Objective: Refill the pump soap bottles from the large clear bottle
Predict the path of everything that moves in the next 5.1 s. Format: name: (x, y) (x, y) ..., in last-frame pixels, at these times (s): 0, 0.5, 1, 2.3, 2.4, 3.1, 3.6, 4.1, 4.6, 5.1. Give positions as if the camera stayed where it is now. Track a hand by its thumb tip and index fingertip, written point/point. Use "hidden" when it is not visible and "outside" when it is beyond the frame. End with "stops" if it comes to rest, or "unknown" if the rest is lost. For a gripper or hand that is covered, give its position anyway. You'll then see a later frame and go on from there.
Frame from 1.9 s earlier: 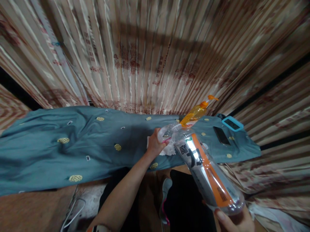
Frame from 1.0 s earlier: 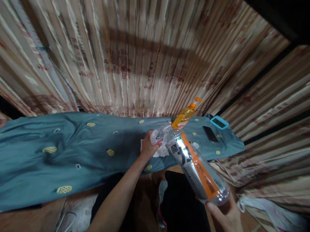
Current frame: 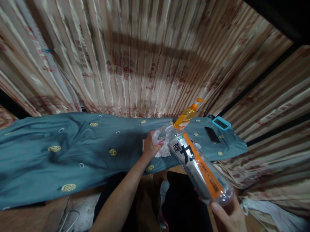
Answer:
right hand: (209, 195)/(212, 182) (208, 195)/(212, 179) (208, 196)/(211, 180) (213, 200)/(214, 183) (213, 201)/(214, 183) (211, 200)/(215, 183) (212, 199)/(215, 184) (212, 199)/(218, 183) (210, 200)/(217, 183) (209, 199)/(218, 183)

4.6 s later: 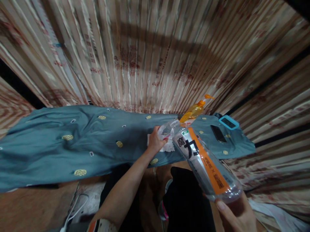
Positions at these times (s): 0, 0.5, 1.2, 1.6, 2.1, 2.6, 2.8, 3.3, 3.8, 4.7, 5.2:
right hand: (214, 193)/(221, 179) (212, 192)/(222, 178) (213, 192)/(220, 180) (213, 193)/(219, 182) (212, 192)/(220, 181) (213, 193)/(221, 181) (211, 192)/(220, 181) (211, 193)/(219, 181) (211, 192)/(219, 181) (208, 194)/(216, 180) (208, 193)/(213, 179)

